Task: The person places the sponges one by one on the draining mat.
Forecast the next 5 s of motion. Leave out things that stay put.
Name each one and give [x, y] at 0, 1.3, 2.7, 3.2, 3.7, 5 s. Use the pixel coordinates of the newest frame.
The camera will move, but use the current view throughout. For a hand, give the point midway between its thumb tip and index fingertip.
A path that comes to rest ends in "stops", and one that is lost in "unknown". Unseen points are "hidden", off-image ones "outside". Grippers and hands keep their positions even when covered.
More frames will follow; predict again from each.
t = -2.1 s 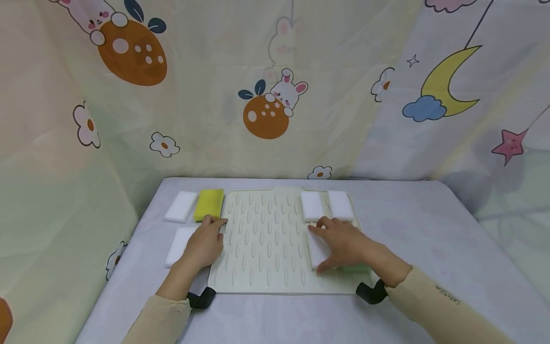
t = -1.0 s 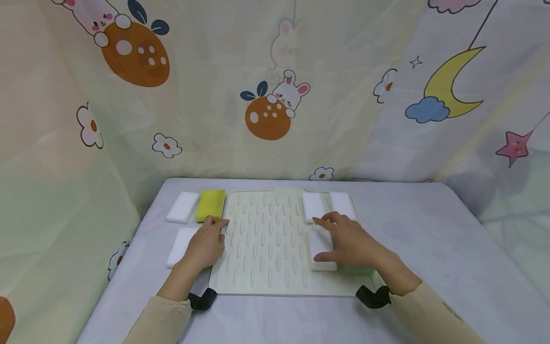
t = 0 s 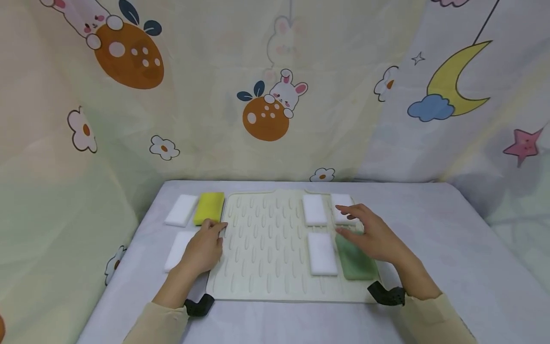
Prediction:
left hand: [225, 232] [224, 233] [220, 225] [216, 211] stops
right hand: [340, 219] [364, 228] stops

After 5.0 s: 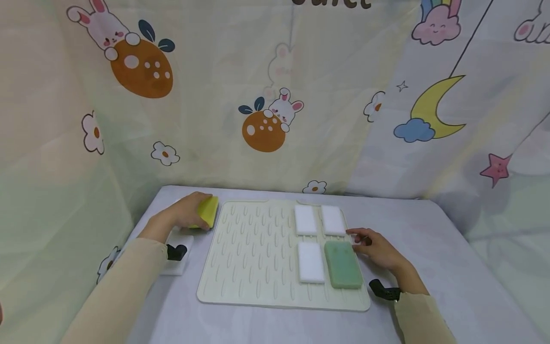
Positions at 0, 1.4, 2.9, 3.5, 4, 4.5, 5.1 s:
yellow sponge: [205, 211] [242, 214] [278, 218] stops
left hand: [211, 213] [251, 216] [288, 219] [287, 219] [285, 218] [271, 222] [242, 228]

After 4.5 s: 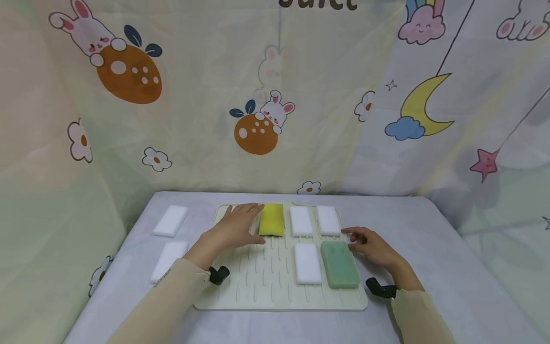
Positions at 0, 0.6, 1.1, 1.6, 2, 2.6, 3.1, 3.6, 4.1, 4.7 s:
white sponge: [169, 261] [169, 261] [169, 261] [169, 261] [171, 260] [179, 251] [197, 239] [216, 229] [226, 224] [237, 222]
left hand: [266, 224] [236, 232] [211, 241] [189, 258] [182, 264] [190, 252] [207, 239] [224, 231] [235, 226] [245, 221]

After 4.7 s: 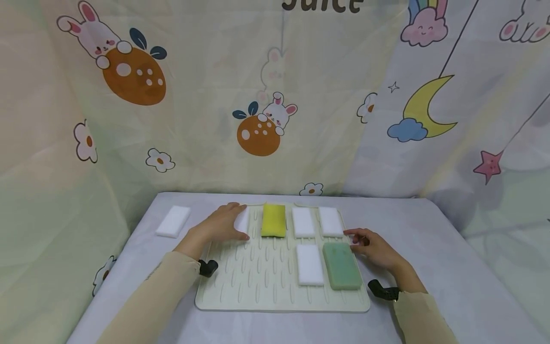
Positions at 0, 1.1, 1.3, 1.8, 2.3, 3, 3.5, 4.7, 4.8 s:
left hand: [248, 222] [251, 222] [251, 222] [245, 222] [235, 222] [213, 217] [194, 219] [184, 224] [184, 224]

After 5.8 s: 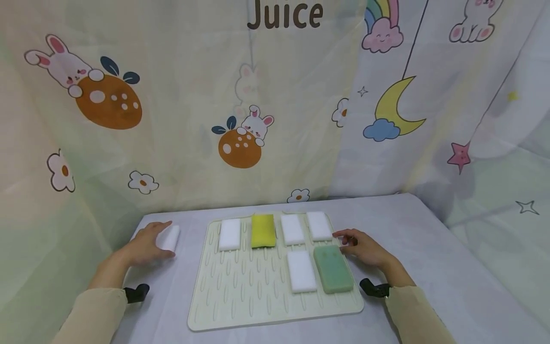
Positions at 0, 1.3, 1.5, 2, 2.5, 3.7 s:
white sponge: [167, 239] [190, 244] [196, 246] [214, 254] [230, 259] [261, 270]
left hand: [172, 240] [199, 246] [206, 249] [224, 257] [241, 262] [274, 272]

